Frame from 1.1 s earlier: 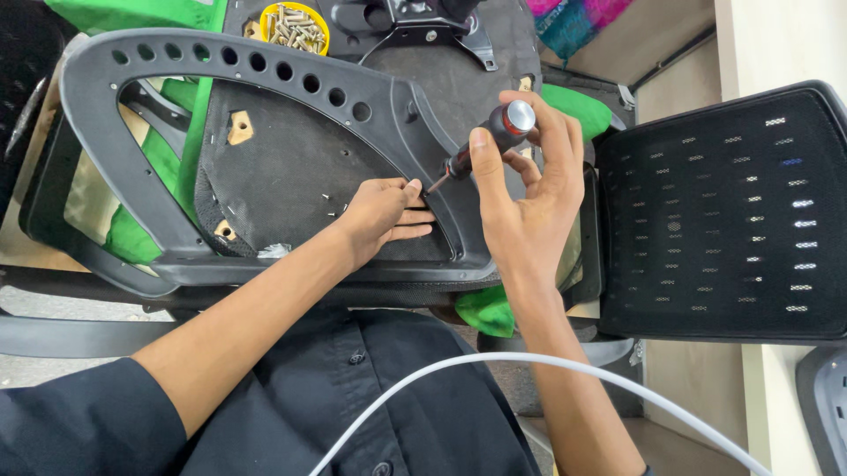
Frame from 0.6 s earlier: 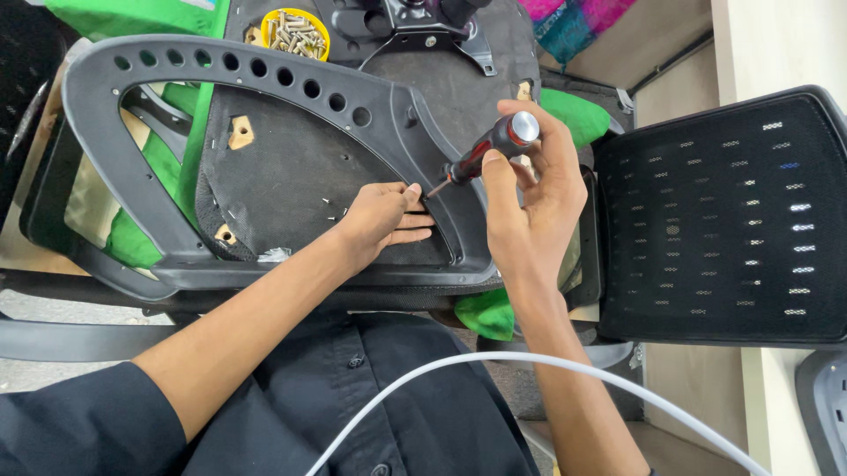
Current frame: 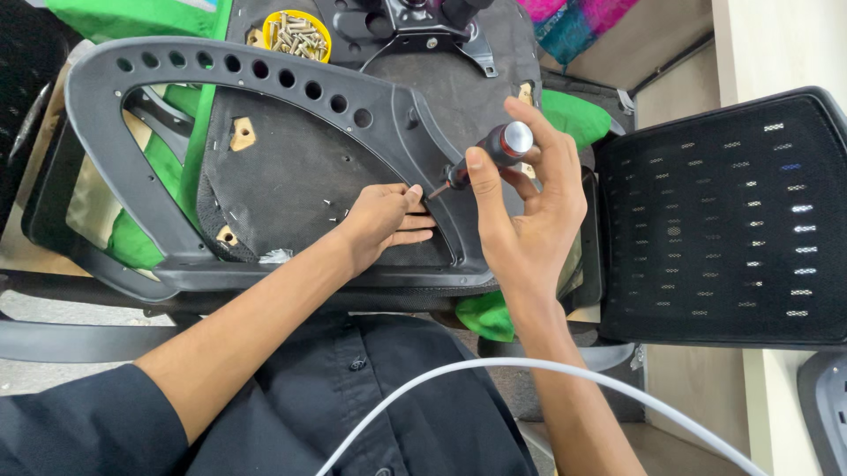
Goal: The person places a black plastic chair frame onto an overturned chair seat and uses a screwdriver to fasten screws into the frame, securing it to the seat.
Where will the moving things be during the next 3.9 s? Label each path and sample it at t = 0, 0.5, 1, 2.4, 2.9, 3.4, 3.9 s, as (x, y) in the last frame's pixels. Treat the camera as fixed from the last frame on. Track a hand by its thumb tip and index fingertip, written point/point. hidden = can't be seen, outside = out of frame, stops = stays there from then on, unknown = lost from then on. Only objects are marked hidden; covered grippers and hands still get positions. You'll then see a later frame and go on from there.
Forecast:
right hand: (473, 154)/(508, 107) (494, 156)/(510, 119) (479, 152)/(507, 108) (485, 154)/(516, 107) (509, 163)/(520, 114) (478, 150)/(501, 118) (481, 153)/(508, 108)

